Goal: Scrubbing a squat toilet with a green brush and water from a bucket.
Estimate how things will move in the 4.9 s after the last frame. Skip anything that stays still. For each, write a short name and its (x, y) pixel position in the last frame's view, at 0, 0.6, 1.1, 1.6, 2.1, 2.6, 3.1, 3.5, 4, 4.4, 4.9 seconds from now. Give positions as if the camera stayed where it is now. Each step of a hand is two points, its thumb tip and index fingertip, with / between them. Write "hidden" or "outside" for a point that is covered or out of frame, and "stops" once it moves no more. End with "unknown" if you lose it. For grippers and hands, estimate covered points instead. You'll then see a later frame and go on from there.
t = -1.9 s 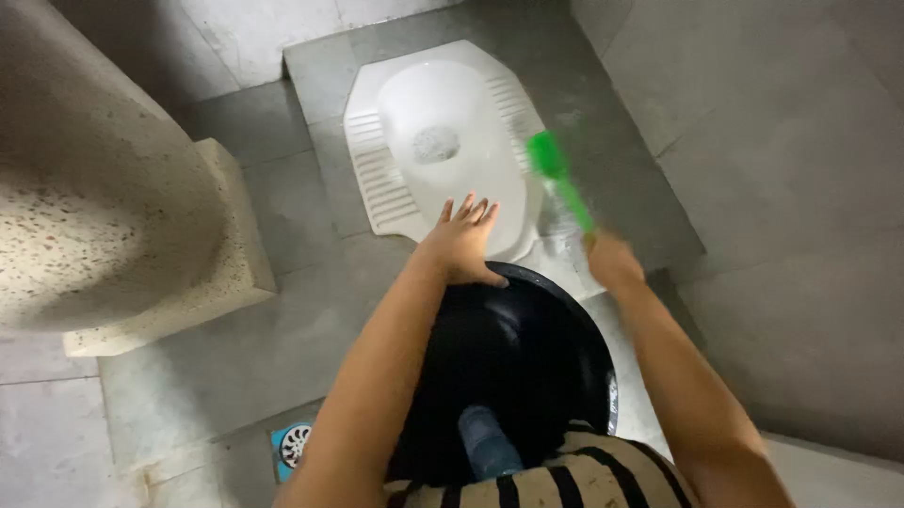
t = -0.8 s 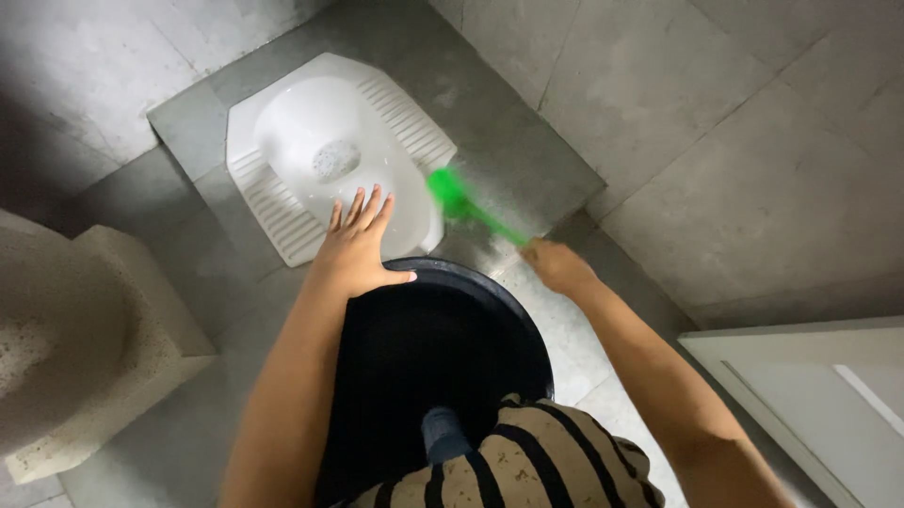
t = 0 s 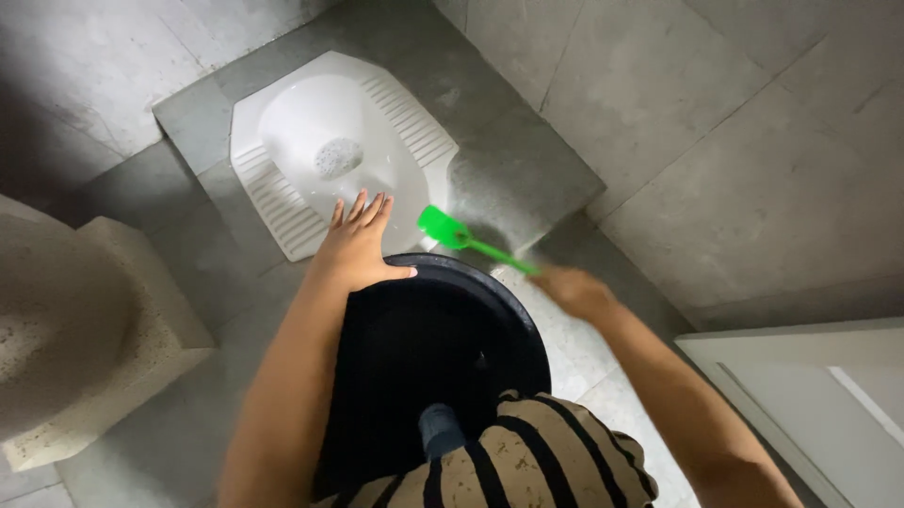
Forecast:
green long-handled brush: (468, 241) (572, 180) (522, 182) (500, 214) (460, 239) (471, 239) (510, 138) (504, 144) (449, 207) (435, 211) (497, 155)
right hand: (535, 281)/(534, 274) (573, 235)/(579, 243) (544, 246)/(550, 252) (538, 272)/(555, 276) (516, 293)/(523, 282) (538, 284)/(540, 270) (538, 180)/(543, 206) (536, 189)/(545, 206) (502, 256)/(519, 253) (495, 248)/(505, 254) (535, 203)/(545, 219)

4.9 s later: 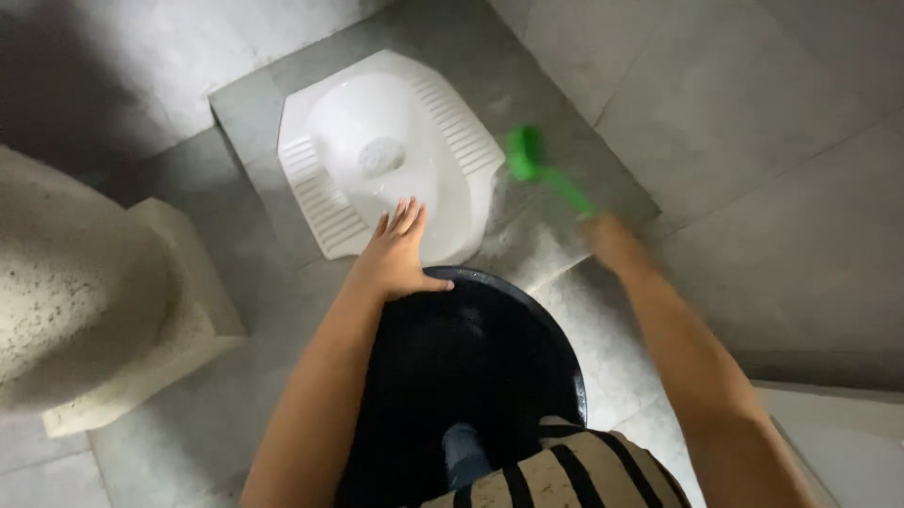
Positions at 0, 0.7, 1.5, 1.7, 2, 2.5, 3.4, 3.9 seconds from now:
green long-handled brush: (544, 171) (503, 169) (496, 190) (548, 184) (570, 174) (580, 161) (520, 191) (494, 207)
right hand: (579, 223)/(588, 240) (553, 215)/(562, 214) (548, 244)/(559, 242) (571, 247)/(577, 245) (587, 232)/(592, 234) (590, 218)/(597, 233) (551, 258)/(555, 255) (539, 261)/(549, 256)

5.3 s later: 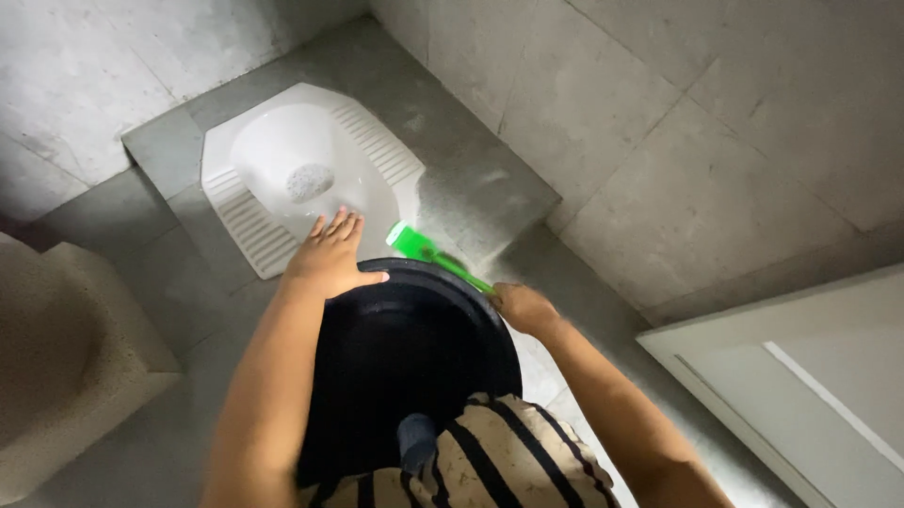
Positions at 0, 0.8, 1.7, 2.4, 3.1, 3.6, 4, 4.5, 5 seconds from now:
green long-handled brush: (436, 257) (458, 206) (414, 174) (413, 172) (419, 170) (432, 156) (416, 186) (421, 181) (495, 168)
left hand: (384, 279)/(358, 214) (363, 280)/(333, 224) (342, 277)/(290, 222) stops
right hand: (503, 293)/(501, 285) (494, 257)/(498, 252) (467, 216)/(471, 212) (461, 212)/(464, 206) (458, 209)/(468, 207) (465, 203)/(473, 209) (465, 224)/(475, 227) (468, 227)/(470, 225) (515, 224)/(517, 227)

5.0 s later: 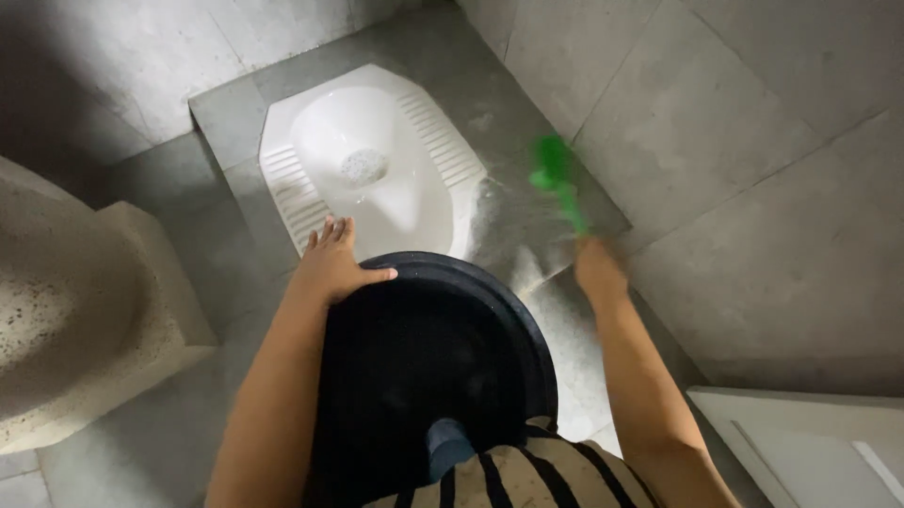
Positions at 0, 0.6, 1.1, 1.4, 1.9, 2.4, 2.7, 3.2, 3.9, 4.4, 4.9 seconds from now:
green long-handled brush: (561, 185) (547, 207) (467, 207) (504, 184) (489, 183) (542, 148) (515, 139) (468, 150) (470, 152) (493, 136) (500, 137)
right hand: (573, 247)/(574, 249) (563, 270)/(565, 267) (515, 260)/(525, 263) (524, 236)/(534, 241) (510, 226)/(519, 221) (553, 210)/(559, 189) (531, 199)/(539, 176) (498, 214)/(505, 188) (508, 218)/(518, 198) (522, 189)/(531, 189) (521, 199)/(532, 187)

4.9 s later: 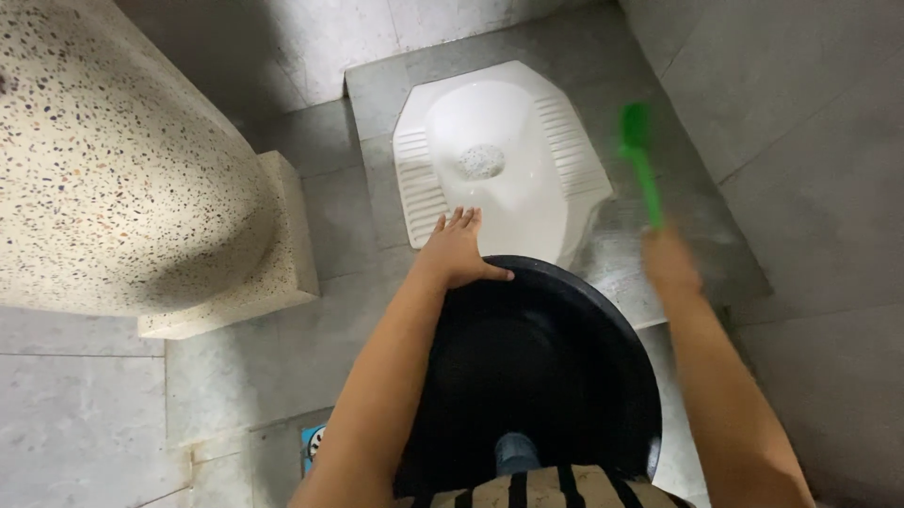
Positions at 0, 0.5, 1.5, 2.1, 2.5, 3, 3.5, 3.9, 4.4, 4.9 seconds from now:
green long-handled brush: (640, 159) (579, 158) (603, 161) (614, 157) (631, 162) (650, 149) (629, 160) (636, 160) (637, 150) (570, 86)
black plastic bucket: (527, 388) (527, 388) (527, 388) (527, 388) (527, 388) (527, 388) (526, 382) (507, 361) (464, 300) (378, 204)
left hand: (508, 282)/(473, 208) (506, 281)/(470, 208) (505, 281)/(469, 208) (505, 280)/(470, 209) (505, 280)/(470, 210) (504, 279)/(471, 209) (503, 278)/(485, 214) (477, 245)/(464, 231) (399, 198)/(381, 193) (369, 198)/(324, 153)
right hand: (646, 229)/(661, 219) (624, 225)/(634, 217) (628, 232)/(639, 214) (643, 220)/(654, 223) (656, 231)/(662, 235) (650, 205)/(660, 200) (648, 220)/(658, 216) (650, 224)/(662, 226) (648, 216)/(655, 214) (595, 182)/(603, 180)

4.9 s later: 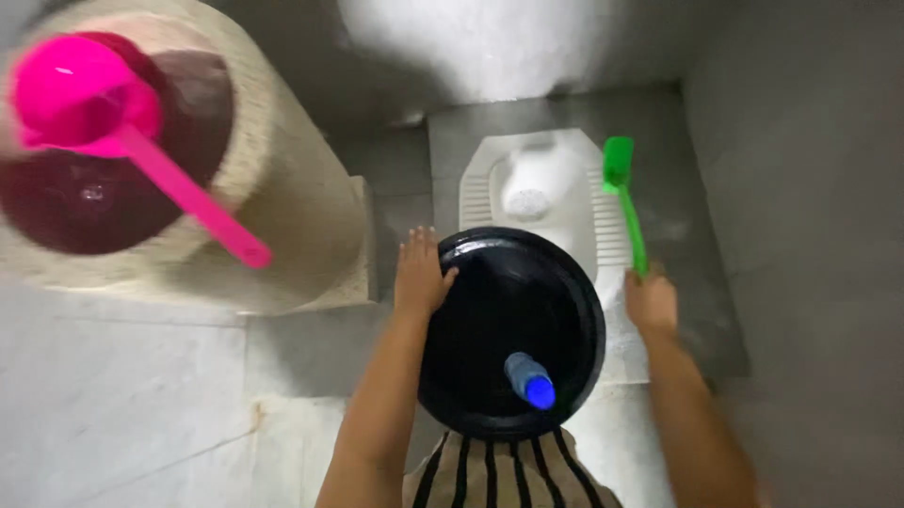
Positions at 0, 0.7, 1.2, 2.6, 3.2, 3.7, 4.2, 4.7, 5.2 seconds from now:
green long-handled brush: (624, 198) (448, 60) outside outside (588, 71) (696, 192) (649, 176) (683, 137) (605, 122)
black plastic bucket: (504, 333) (504, 333) (504, 333) (504, 333) (504, 333) (539, 250) (530, 345) (527, 394) (536, 467)
left hand: (454, 267)/(427, 228) (249, 180)/(180, 111) outside outside (437, 173)/(418, 104) (480, 209)/(448, 169) (475, 276)/(439, 250) (461, 312)/(427, 294) (467, 417)/(458, 423)
right hand: (633, 277)/(640, 276) (455, 130)/(469, 142) (375, 59)/(397, 68) (361, 19)/(384, 29) (594, 143)/(610, 163) (722, 241)/(720, 265) (681, 211)/(686, 224) (680, 177)/(682, 188) (621, 173)/(632, 182)

